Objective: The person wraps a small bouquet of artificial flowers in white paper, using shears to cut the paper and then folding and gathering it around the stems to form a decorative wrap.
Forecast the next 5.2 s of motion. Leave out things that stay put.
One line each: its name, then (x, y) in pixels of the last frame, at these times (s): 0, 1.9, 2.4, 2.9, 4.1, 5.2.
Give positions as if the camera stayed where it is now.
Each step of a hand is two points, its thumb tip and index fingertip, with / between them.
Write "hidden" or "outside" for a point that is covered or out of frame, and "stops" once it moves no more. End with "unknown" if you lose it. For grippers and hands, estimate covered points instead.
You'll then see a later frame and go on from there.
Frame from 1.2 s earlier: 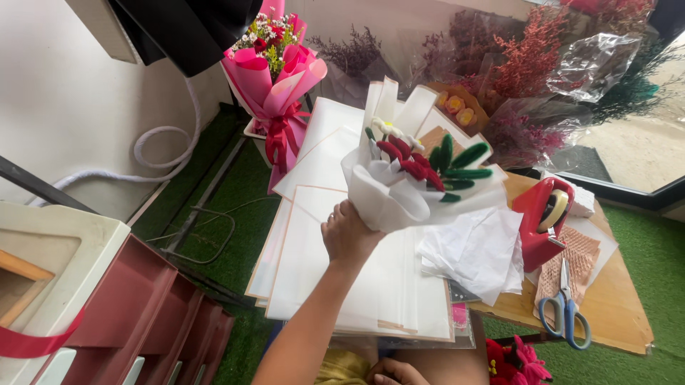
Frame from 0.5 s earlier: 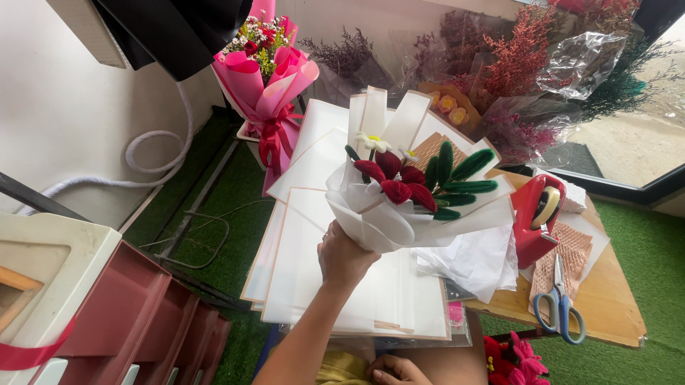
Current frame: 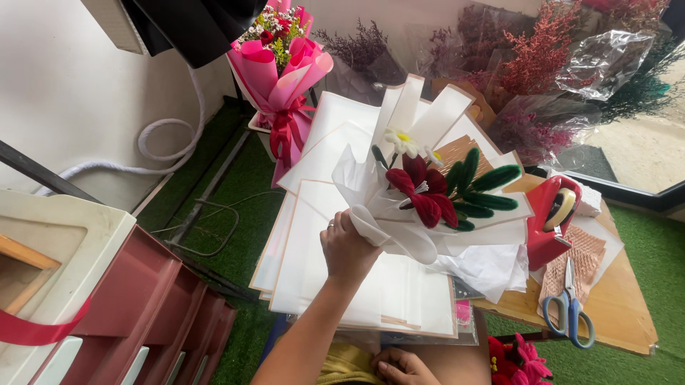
small white-wrapped bouquet of artificial flowers: (428, 184) (397, 207) stops
white wrapping paper sheet with copper edge: (391, 233) (444, 316) (454, 329) (439, 325) (406, 317) (421, 334)
left hand: (386, 235)/(352, 216) (408, 333)/(398, 297) (381, 335)/(393, 326) (367, 282)/(375, 281) (389, 316)/(379, 321) (404, 367)/(399, 353)

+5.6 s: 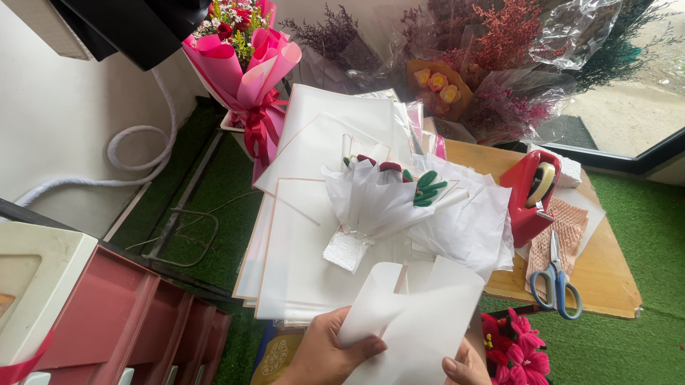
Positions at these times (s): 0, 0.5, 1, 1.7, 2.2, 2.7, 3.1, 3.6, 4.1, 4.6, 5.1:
white wrapping paper sheet with copper edge: (412, 323) (407, 315) (411, 311) (414, 316) (412, 317) (406, 316) (404, 317) (402, 316) (401, 318) (411, 289) (411, 295)
left hand: (384, 343)/(382, 329) (371, 327)/(346, 278) (371, 326)/(379, 316) (363, 326)/(369, 304) (364, 318)/(368, 307) (363, 328)/(366, 287) (364, 318)/(360, 292) (362, 314)/(360, 278) (363, 335)/(365, 288) (346, 298)/(362, 272) (379, 311)/(378, 281)
right hand: (446, 358)/(431, 323) (454, 333)/(452, 311) (464, 328)/(460, 320) (464, 328)/(454, 314) (463, 327)/(452, 316) (460, 325)/(448, 314) (451, 327)/(447, 321) (452, 328)/(446, 321) (459, 324)/(453, 317) (454, 313)/(463, 308) (436, 320)/(425, 300)

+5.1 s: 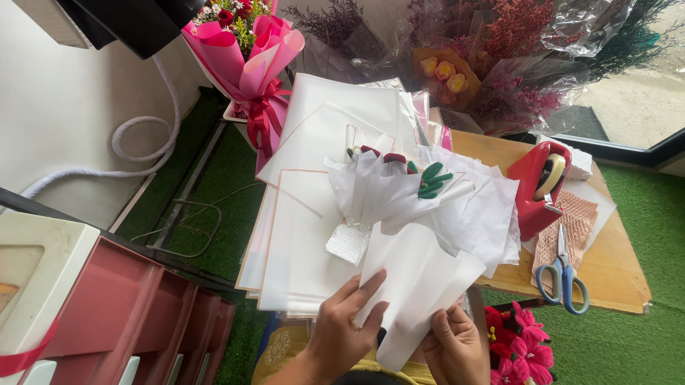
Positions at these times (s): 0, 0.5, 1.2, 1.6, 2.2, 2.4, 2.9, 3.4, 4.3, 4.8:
white wrapping paper sheet with copper edge: (415, 287) (413, 294) (411, 296) (413, 295) (411, 298) (410, 298) (413, 303) (412, 298) (407, 297) (406, 296)
left hand: (383, 303)/(383, 273) (402, 329)/(392, 299) (400, 323)/(389, 299) (400, 324)/(390, 296) (398, 320)/(388, 291) (395, 322)/(398, 313) (408, 334)/(402, 310) (405, 328)/(403, 308) (406, 333)/(400, 299) (398, 327)/(395, 297)
right hand: (440, 312)/(430, 292) (431, 319)/(423, 297) (427, 313)/(420, 309) (425, 314)/(419, 306) (423, 315)/(420, 311) (424, 316)/(423, 317) (433, 316)/(436, 291) (433, 313)/(433, 287) (444, 277)/(435, 266) (439, 285)/(429, 268)

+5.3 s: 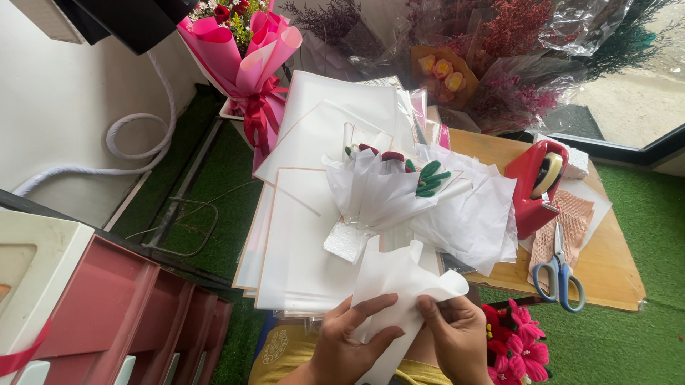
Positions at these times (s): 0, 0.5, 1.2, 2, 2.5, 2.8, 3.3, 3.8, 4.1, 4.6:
white wrapping paper sheet with copper edge: (398, 296) (399, 297) (401, 297) (409, 296) (412, 294) (414, 296) (412, 296) (408, 297) (407, 292) (434, 276)
left hand: (401, 331)/(391, 299) (400, 337)/(393, 301) (401, 339)/(397, 305) (396, 330)/(401, 303) (397, 328)/(406, 303) (398, 331)/(405, 308) (397, 337)/(402, 307) (393, 330)/(398, 299) (394, 322)/(399, 289) (399, 316)/(416, 291)
right hand: (423, 301)/(420, 293) (422, 299)/(413, 295) (424, 299)/(421, 296) (395, 316)/(395, 295) (394, 315)/(401, 298) (395, 321)/(399, 291) (393, 318)/(398, 285) (393, 318)/(390, 295) (391, 310)/(389, 284) (407, 296)/(417, 276)

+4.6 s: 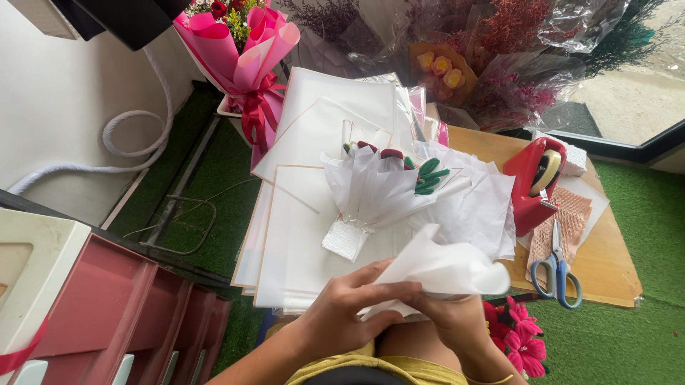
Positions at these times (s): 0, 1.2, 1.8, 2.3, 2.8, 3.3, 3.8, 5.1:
white wrapping paper sheet with copper edge: (433, 273) (403, 297) (389, 250) (397, 255) (393, 264) (396, 263) (397, 256) (398, 281)
left hand: (398, 313)/(415, 288) (414, 278)/(427, 258) (392, 219)/(394, 200) (400, 228)/(403, 202) (400, 245)/(408, 212) (401, 239)/(404, 209) (395, 231)/(397, 203) (408, 262)/(416, 231)
right hand: (407, 293)/(416, 273) (419, 324)/(401, 320) (415, 271)/(411, 242) (393, 250)/(398, 242) (391, 258)/(396, 249) (397, 252)/(401, 250) (574, 180)/(577, 185) (417, 256)/(416, 242)

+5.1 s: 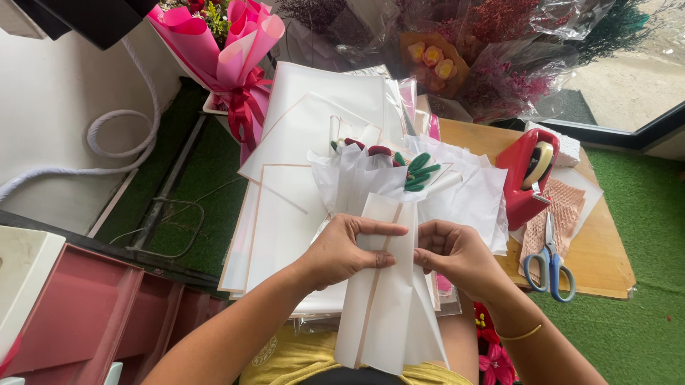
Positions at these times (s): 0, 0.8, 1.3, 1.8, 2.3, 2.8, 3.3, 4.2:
white wrapping paper sheet with copper edge: (389, 281) (390, 282) (390, 275) (391, 267) (390, 263) (397, 272) (397, 281) (395, 284)
left hand: (398, 263)/(406, 230) (397, 261)/(405, 228) (395, 253)/(399, 220) (395, 246)/(402, 218) (395, 243)/(402, 214) (405, 254)/(414, 223) (406, 259)/(416, 224) (401, 262)/(408, 228)
right hand: (408, 254)/(407, 240) (417, 265)/(415, 232) (449, 217)/(441, 219) (534, 191)/(538, 189) (531, 210)/(535, 209) (443, 264)/(427, 230) (410, 243)/(416, 218) (531, 170)/(528, 171)

